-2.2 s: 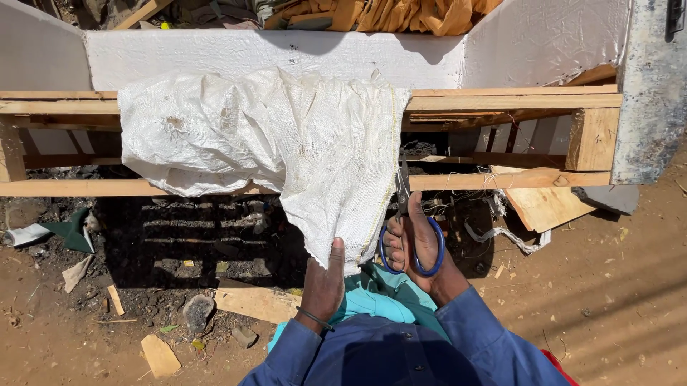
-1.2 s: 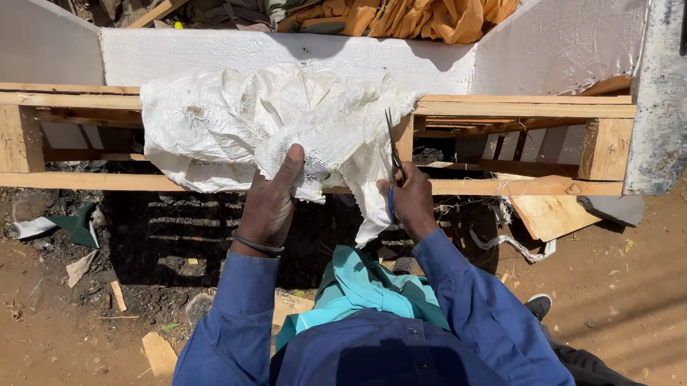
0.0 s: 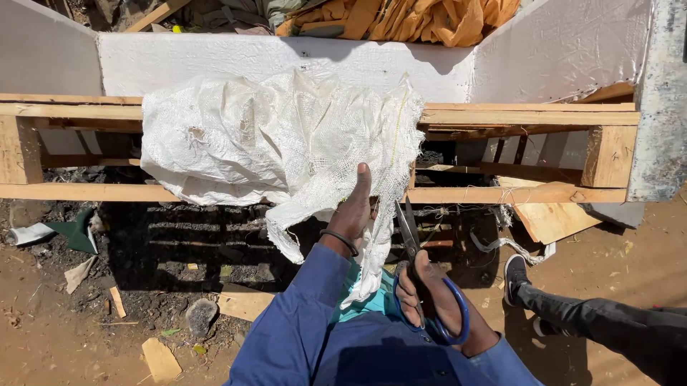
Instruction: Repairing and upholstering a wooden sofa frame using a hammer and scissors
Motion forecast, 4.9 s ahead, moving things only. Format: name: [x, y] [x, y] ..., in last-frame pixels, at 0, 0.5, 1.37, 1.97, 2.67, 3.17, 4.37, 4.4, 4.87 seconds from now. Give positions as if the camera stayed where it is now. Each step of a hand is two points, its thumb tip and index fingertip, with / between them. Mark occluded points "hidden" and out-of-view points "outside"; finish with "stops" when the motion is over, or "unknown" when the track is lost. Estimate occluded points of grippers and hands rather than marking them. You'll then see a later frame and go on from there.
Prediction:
white woven sack: [284, 150] [286, 149] [287, 149] [279, 141] [296, 145] [288, 155] [283, 154] [283, 154] [285, 135]
blue-handled scissors: [419, 273] [398, 239] [404, 219] [407, 249] [437, 193] [433, 212] [424, 170] [425, 167] [435, 210]
left hand: [361, 170]/[365, 168] [375, 192]/[381, 186] [355, 209]/[369, 193] [379, 159]/[383, 154] [397, 163]/[391, 168] [383, 206]/[382, 172] [360, 228]/[367, 198] [361, 228]/[365, 198] [351, 161]/[384, 177]
right hand: [421, 259]/[410, 295] [402, 220]/[379, 253] [402, 196]/[396, 236] [401, 242]/[401, 275] [440, 173]/[426, 213] [442, 185]/[423, 229] [443, 147]/[410, 181] [444, 144]/[410, 179] [414, 202]/[433, 195]

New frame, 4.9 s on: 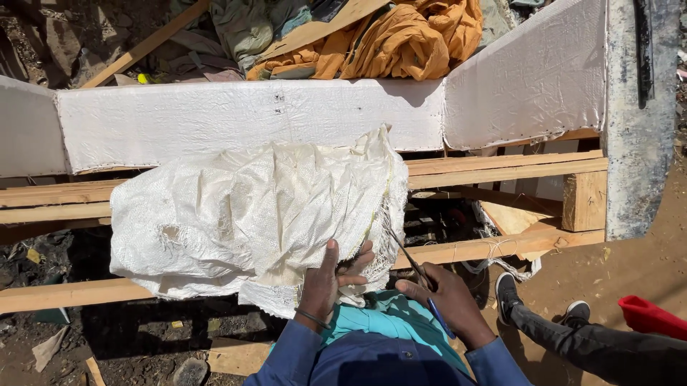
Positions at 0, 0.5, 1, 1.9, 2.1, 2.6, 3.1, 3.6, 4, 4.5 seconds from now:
white woven sack: [263, 220] [255, 216] [257, 216] [259, 221] [257, 222] [258, 222] [254, 225] [251, 224] [245, 219] [241, 218]
blue-handled scissors: [422, 279] [414, 202] [414, 250] [410, 298] [400, 291] [392, 269] [398, 249] [434, 255] [403, 204] [397, 194]
left hand: [333, 243]/[368, 248] [300, 202]/[334, 199] [354, 184]/[361, 210] [357, 210]/[362, 202] [364, 222]/[365, 212] [364, 242]/[365, 228] [354, 244]/[374, 241] [326, 231]/[358, 227] [312, 210]/[318, 200] [323, 212]/[326, 207]
right hand: [401, 277]/[418, 257] [392, 211]/[407, 216] [393, 249]/[401, 249] [409, 291]/[413, 320] [406, 275]/[388, 308] [400, 251]/[374, 283] [394, 230]/[391, 273] [401, 253]/[428, 268] [372, 212]/[388, 216] [364, 197]/[385, 208]

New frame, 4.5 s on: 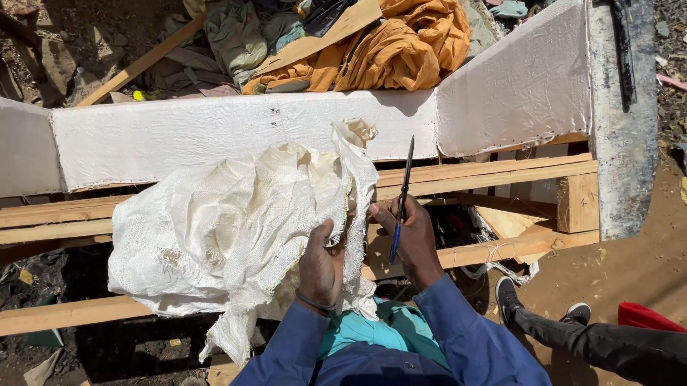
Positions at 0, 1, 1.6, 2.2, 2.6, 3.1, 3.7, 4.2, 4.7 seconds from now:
white woven sack: [249, 231] [252, 226] [264, 228] [269, 225] [279, 229] [272, 233] [275, 235] [276, 236] [272, 230]
blue-handled scissors: [403, 202] [407, 245] [431, 184] [447, 195] [423, 298] [430, 285] [443, 266] [446, 253] [427, 273]
left hand: [329, 223]/[331, 217] [334, 166]/[354, 158] [369, 206]/[377, 200] [356, 179]/[370, 179] [389, 196]/[398, 198] [403, 272]/[400, 235] [389, 296]/[389, 269] [370, 293]/[335, 270] [337, 282]/[331, 252]
right hand: [370, 206]/[391, 216] [378, 253]/[402, 259] [404, 179]/[414, 199] [420, 192]/[435, 207] [430, 289]/[408, 324] [439, 265]/[420, 306] [451, 253]/[428, 289] [461, 237]/[436, 268] [404, 267]/[411, 288]

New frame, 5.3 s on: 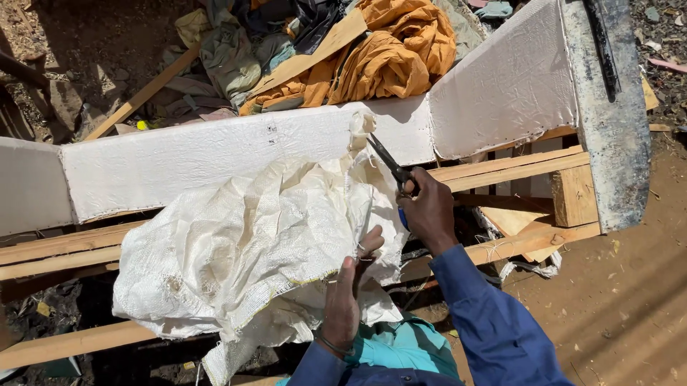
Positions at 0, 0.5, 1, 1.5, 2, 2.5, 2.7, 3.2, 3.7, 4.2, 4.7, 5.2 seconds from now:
white woven sack: [263, 249] [277, 243] [300, 235] [305, 243] [313, 237] [301, 239] [307, 241] [295, 241] [310, 232] [315, 226] [323, 228] [308, 226]
blue-handled scissors: [398, 177] [450, 278] [462, 283] [470, 313] [486, 286] [464, 299] [475, 273] [465, 270] [441, 307] [456, 301] [479, 278] [492, 269]
left hand: [355, 260]/[387, 240] [378, 175]/[375, 157] [429, 181]/[445, 181] [444, 201]/[454, 205] [436, 217]/[480, 233] [411, 230]/[423, 212] [413, 226]/[452, 263] [385, 257]/[377, 226] [444, 189]/[439, 185] [450, 196]/[443, 188] [456, 218]/[455, 198] [428, 225]/[417, 230]
right hand: [404, 196]/[414, 197] [439, 283]/[456, 292] [448, 286]/[450, 277] [489, 296]/[453, 328] [512, 268]/[470, 301] [494, 279]/[449, 307] [511, 254]/[463, 283] [472, 263]/[452, 295] [437, 304]/[441, 335] [478, 283]/[433, 313] [498, 266]/[458, 291] [496, 259]/[474, 300]

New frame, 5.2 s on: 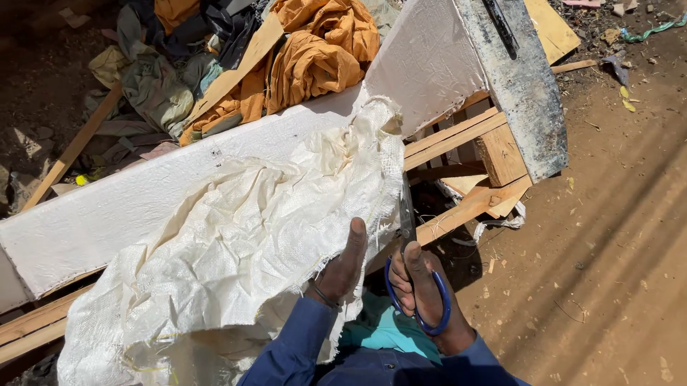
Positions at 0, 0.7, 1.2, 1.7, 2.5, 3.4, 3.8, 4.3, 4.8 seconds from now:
white woven sack: [242, 255] [235, 247] [241, 254] [237, 260] [235, 258] [237, 264] [232, 266] [237, 266] [230, 270]
blue-handled scissors: [412, 257] [421, 266] [408, 241] [415, 232] [408, 259] [411, 228] [396, 258] [409, 267] [412, 252]
left hand: [358, 224]/[357, 228] [328, 153]/[337, 145] [365, 190]/[365, 176] [376, 246]/[380, 202] [356, 162]/[382, 160] [391, 222]/[388, 190] [370, 213]/[368, 174] [362, 186]/[362, 171] [367, 224]/[361, 184]
right hand: [410, 248]/[406, 290] [423, 261]/[410, 294] [414, 230]/[401, 266] [424, 212]/[408, 256] [404, 250]/[406, 284] [414, 213]/[405, 252] [391, 258]/[398, 296] [404, 255]/[402, 288] [401, 252]/[417, 287]

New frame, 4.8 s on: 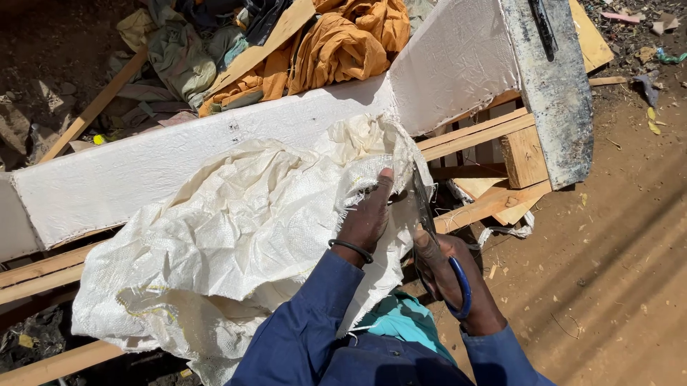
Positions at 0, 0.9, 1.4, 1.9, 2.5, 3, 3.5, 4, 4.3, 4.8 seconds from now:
white woven sack: [247, 238] [291, 214] [208, 53] [295, 157] [350, 182] [353, 180] [347, 180] stops
blue-handled scissors: [434, 238] [562, 94] [523, 39] [456, 197] [480, 215] [461, 300] [426, 290] [426, 297] [427, 283] [422, 289]
left hand: [386, 209]/[385, 169] [350, 320]/[341, 284] [190, 116]/[181, 72] [226, 264]/[184, 250] [435, 211]/[418, 238] [435, 228]/[425, 223] [419, 229]/[432, 250] [418, 235]/[403, 245] [414, 232]/[419, 244] [404, 235]/[411, 236]
right hand: [423, 237]/[434, 273] [505, 118]/[535, 118] [460, 62]/[491, 68] [432, 198]/[449, 201] [451, 226]/[469, 233] [450, 303]/[464, 328] [424, 279]/[418, 313] [427, 286]/[419, 325] [426, 269]/[426, 310] [423, 272]/[415, 311]

